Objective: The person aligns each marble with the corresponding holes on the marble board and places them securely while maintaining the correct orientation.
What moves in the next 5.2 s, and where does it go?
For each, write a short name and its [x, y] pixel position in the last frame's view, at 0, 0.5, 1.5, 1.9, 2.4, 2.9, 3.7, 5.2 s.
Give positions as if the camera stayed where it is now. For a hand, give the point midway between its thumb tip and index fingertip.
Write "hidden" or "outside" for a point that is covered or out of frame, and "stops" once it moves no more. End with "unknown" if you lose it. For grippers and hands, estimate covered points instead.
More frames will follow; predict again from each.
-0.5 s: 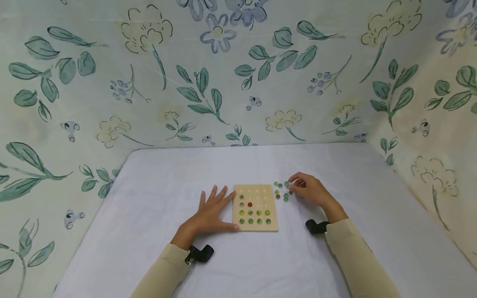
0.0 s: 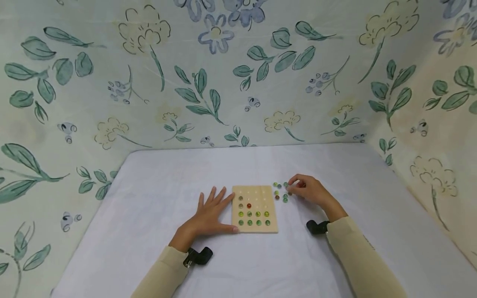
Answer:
green glass marble: [288, 188] [288, 188] [288, 188] [288, 188] [288, 188] [286, 185] [267, 184] [242, 189]
right hand: [293, 188] [294, 187] [293, 187] [294, 187] [294, 188] [292, 185] [272, 184] [246, 189]

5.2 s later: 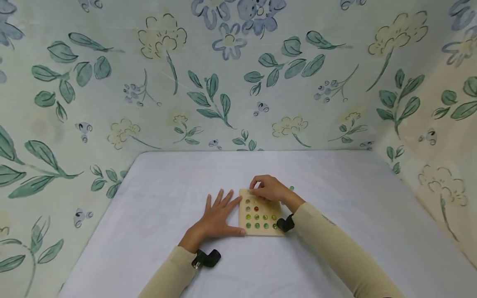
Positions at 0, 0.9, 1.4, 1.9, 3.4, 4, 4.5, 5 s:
right hand: [254, 192] [252, 194] [252, 195] [253, 193] [276, 185] [286, 185] [293, 185] [297, 186]

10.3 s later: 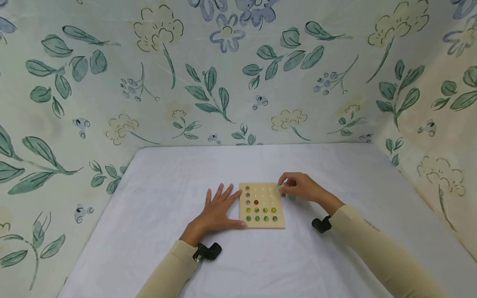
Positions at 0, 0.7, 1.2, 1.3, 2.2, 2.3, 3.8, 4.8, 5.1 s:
clear green glass marble: [279, 187] [272, 191] [267, 197] [267, 198] [265, 201] stops
right hand: [283, 189] [276, 193] [271, 199] [270, 200] [269, 202] [269, 202] [278, 197] [290, 197] [294, 197]

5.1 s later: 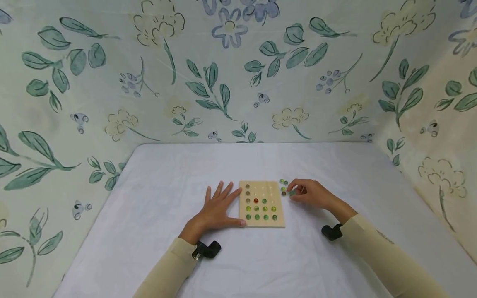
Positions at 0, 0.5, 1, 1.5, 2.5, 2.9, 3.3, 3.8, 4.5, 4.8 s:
dark green and red marble: [294, 190] [294, 190] [296, 191] [296, 191] [299, 190] [299, 190] [292, 190] [281, 195] [272, 200] [272, 200]
right hand: [294, 196] [297, 195] [299, 195] [299, 194] [304, 193] [304, 193] [297, 192] [286, 197] [275, 202] [275, 202]

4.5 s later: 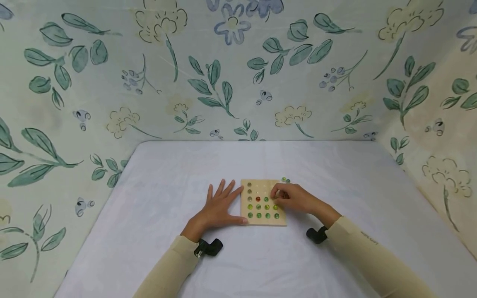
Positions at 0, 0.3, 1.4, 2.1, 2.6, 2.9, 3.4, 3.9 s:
green glass marble: [295, 192] [295, 192] [295, 192] [295, 192] [296, 192] [297, 193] [292, 190] [277, 185]
right hand: [278, 201] [277, 201] [292, 195] [299, 194] [301, 194] [302, 194] [297, 191] [282, 187]

